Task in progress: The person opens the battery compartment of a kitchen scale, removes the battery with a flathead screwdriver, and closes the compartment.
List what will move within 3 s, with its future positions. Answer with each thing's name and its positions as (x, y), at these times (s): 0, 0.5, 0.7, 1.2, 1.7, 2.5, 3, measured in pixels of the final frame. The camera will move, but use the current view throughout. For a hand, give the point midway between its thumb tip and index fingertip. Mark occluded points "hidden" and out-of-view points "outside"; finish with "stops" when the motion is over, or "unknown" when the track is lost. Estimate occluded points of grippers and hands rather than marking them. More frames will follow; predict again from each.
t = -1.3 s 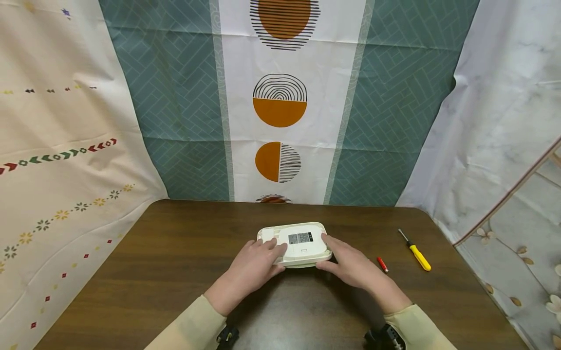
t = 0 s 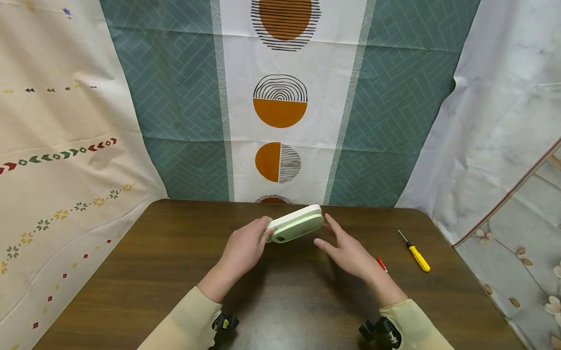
pale green digital kitchen scale: (294, 225) (291, 220) (291, 219) (292, 220) (292, 222) (292, 231) (293, 236)
left hand: (270, 232) (267, 224) (268, 223) (268, 222) (269, 214) (267, 224) (270, 240)
right hand: (318, 227) (312, 232) (307, 234) (298, 236) (301, 234) (305, 237) (302, 241)

